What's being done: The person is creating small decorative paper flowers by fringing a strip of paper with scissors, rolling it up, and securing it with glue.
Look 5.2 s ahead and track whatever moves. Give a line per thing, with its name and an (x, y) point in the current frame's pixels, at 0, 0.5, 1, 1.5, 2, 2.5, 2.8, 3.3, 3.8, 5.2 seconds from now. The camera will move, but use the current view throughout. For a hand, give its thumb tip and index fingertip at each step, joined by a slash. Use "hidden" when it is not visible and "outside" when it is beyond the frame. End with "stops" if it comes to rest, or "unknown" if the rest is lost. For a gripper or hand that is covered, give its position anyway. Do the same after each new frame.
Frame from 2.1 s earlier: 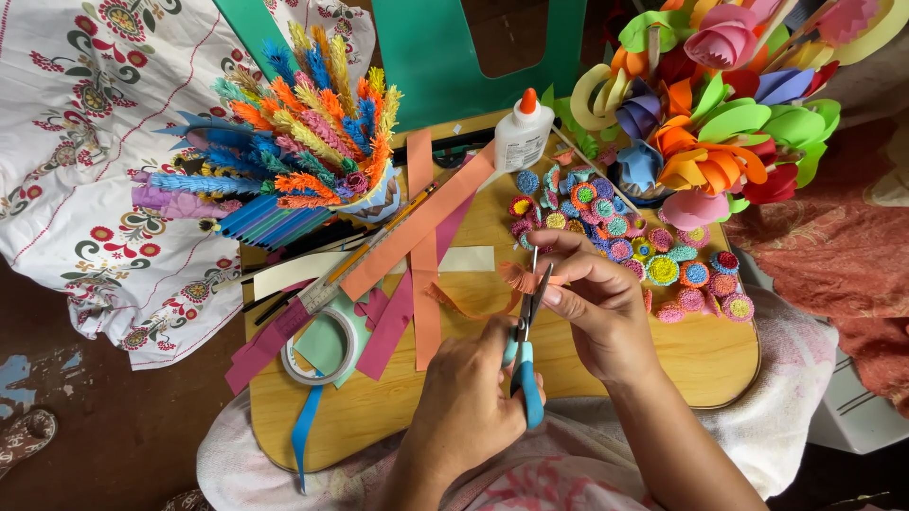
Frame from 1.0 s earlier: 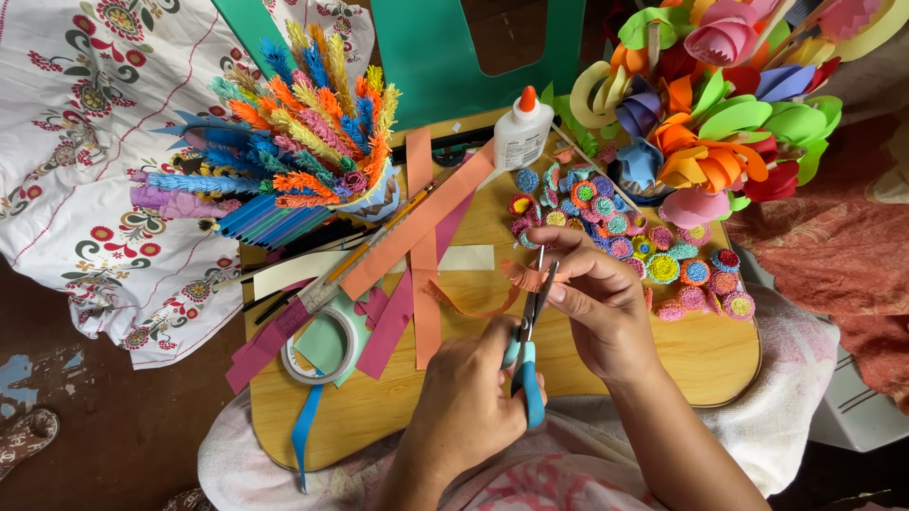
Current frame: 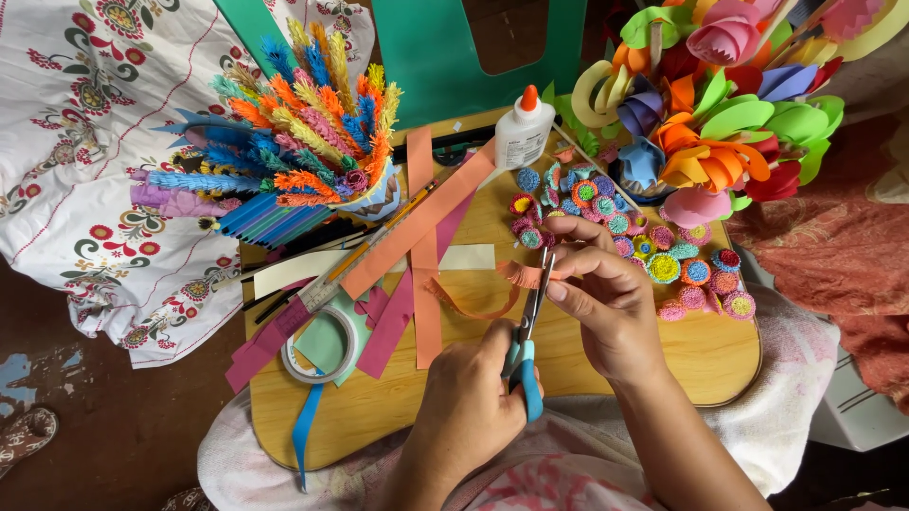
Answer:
blue-handled scissors: (524, 336) (526, 337) (526, 339) (526, 340) (524, 340) (524, 340) (524, 338) (526, 341) (526, 341) (488, 331)
left hand: (533, 373)/(519, 345) (540, 375)/(523, 346) (536, 381)/(522, 345) (538, 383)/(524, 349) (537, 382)/(521, 351) (535, 381)/(519, 348) (530, 375)/(518, 347) (532, 381)/(522, 357) (534, 384)/(526, 359) (456, 381)/(454, 335)
right hand: (551, 290)/(555, 280) (548, 289)/(554, 285) (552, 291)/(555, 287) (552, 291)/(558, 288) (551, 292)/(556, 286) (549, 291)/(554, 288) (548, 294)/(556, 285) (554, 290)/(559, 283) (553, 291)/(561, 287) (572, 305)/(543, 286)

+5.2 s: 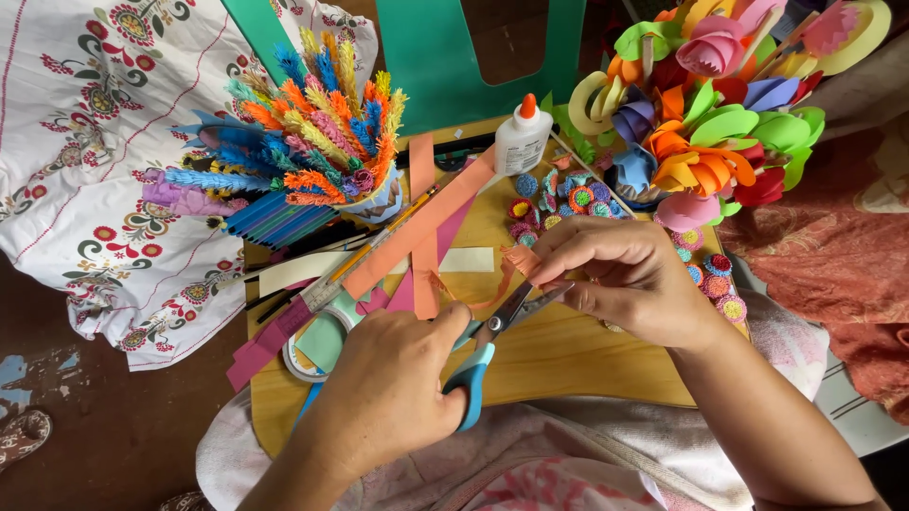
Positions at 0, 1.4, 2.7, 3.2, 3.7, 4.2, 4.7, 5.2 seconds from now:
left hand: (457, 379)/(455, 334) (448, 379)/(442, 343) (445, 376)/(454, 324) (442, 374)/(442, 347) (441, 369)/(447, 320) (441, 364)/(441, 330) (444, 364)/(450, 309) (442, 363)/(451, 308)
right hand: (569, 307)/(541, 287) (556, 313)/(535, 293) (554, 308)/(537, 291) (550, 306)/(535, 288) (556, 304)/(543, 280) (549, 306)/(537, 285) (547, 307)/(535, 284) (556, 303)/(545, 281)

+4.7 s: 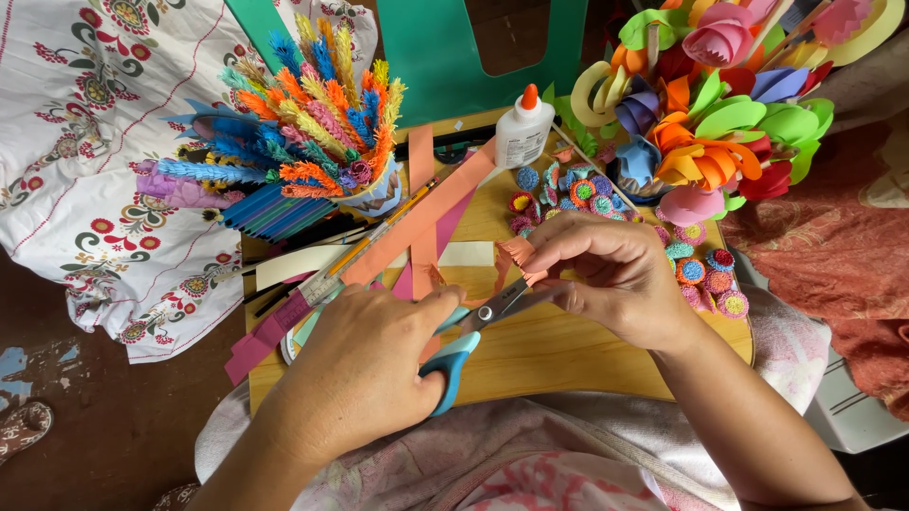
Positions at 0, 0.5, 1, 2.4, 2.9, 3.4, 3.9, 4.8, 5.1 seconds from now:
blue-handled scissors: (477, 321) (478, 316) (479, 316) (472, 312) (463, 318) (495, 334) (499, 339) (488, 328) (487, 328)
fringed orange paper strip: (503, 263) (501, 262) (501, 263) (506, 244) (527, 232) (528, 269) (529, 305) (537, 317) (545, 326)
left hand: (443, 359)/(449, 303) (441, 358)/(449, 302) (440, 354)/(440, 318) (429, 354)/(443, 305) (468, 360)/(425, 330) (498, 366)/(464, 372) (485, 369)/(473, 365) (478, 357)/(466, 362) (476, 355)/(479, 351)
right hand: (547, 302)/(535, 278) (557, 298)/(545, 275) (560, 298)/(543, 276) (548, 288)/(542, 250) (566, 262)/(571, 208) (583, 243)/(576, 229) (599, 246)/(596, 236) (642, 273)/(647, 268) (652, 298)/(657, 292)

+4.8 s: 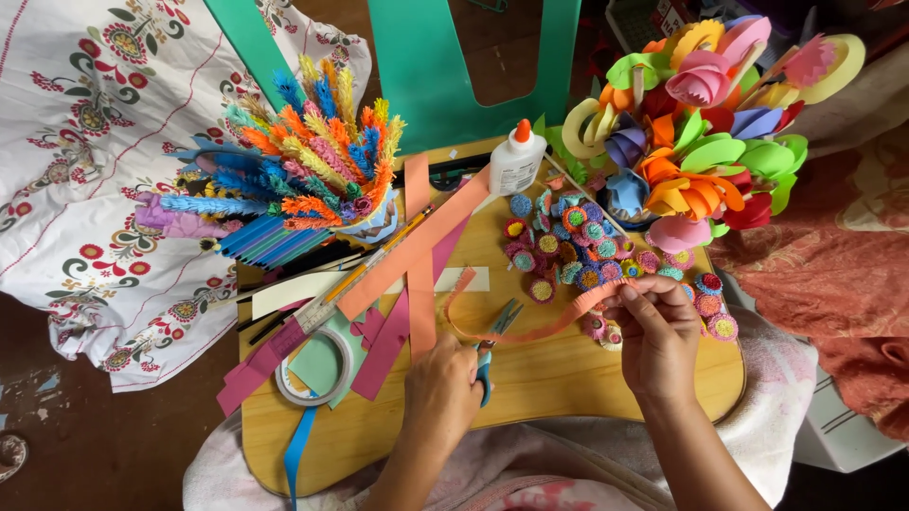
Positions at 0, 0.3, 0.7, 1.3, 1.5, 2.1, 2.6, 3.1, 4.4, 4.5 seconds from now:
blue-handled scissors: (486, 348) (485, 347) (511, 328) stops
fringed orange paper strip: (534, 336) (541, 344) (532, 364) (515, 369) (515, 367) (511, 358) (514, 367) (516, 368) (546, 330) (546, 330)
left hand: (475, 377)/(464, 382) (474, 374)/(476, 371) (545, 377)/(525, 329) (525, 384)/(504, 381) (524, 385)/(506, 382) (533, 368)/(516, 359) (507, 265)/(525, 233) (510, 256)/(517, 233) (560, 374)/(568, 358) (563, 377)/(571, 358)
right hand: (634, 292)/(639, 287) (644, 316)/(648, 310) (595, 356)/(602, 344) (544, 386)/(544, 371) (562, 370)/(544, 367) (545, 361)/(541, 360) (569, 349)/(562, 344) (568, 351)/(559, 345) (583, 380)/(591, 370) (582, 382)/(592, 372)

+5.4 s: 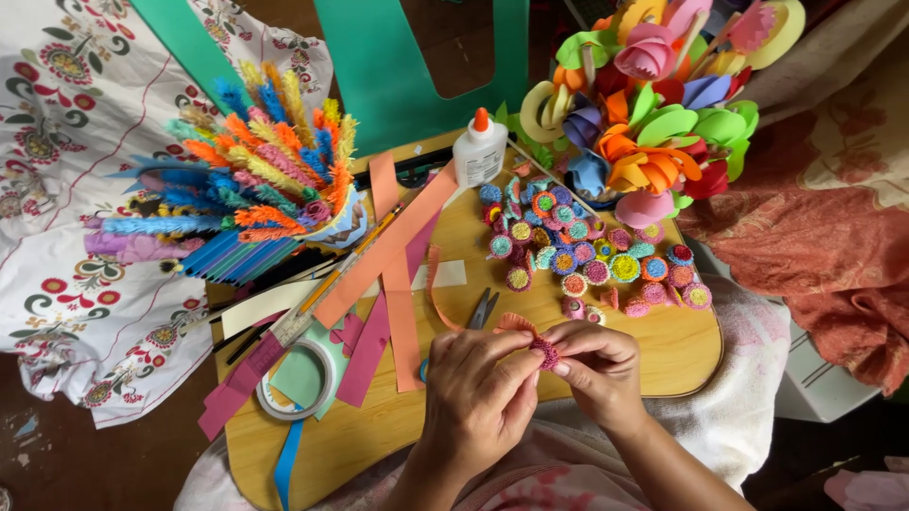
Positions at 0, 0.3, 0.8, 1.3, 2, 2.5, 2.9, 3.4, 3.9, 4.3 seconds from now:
fringed orange paper strip: (511, 322) (516, 327) (531, 337) (522, 340) (521, 345) (516, 345) (500, 333) (498, 349) stops
small magenta rolled paper flower: (545, 353) (549, 354) (557, 352) (553, 346) (558, 344) (556, 337) (559, 324) (572, 327) (580, 329) (595, 321)
white glue bottle with orange cap: (479, 150) (479, 150) (479, 150) (479, 150) (479, 150) (479, 150) (479, 150) (479, 150) (479, 148) (477, 174)
left hand: (537, 367)/(541, 349) (542, 366)/(546, 350) (554, 363)/(553, 345) (553, 362)/(552, 341) (545, 358)/(540, 321) (545, 344)/(544, 327) (494, 304)/(493, 296) (470, 194)/(438, 165) (478, 165)/(479, 143) (445, 158)/(466, 160)
right hand: (554, 368)/(564, 356) (557, 369)/(565, 358) (561, 365)/(566, 353) (560, 358)/(564, 345) (570, 352)/(573, 340) (563, 357)/(565, 329) (559, 345)/(575, 306) (566, 345)/(575, 321) (585, 342)/(580, 316) (605, 337)/(605, 313)

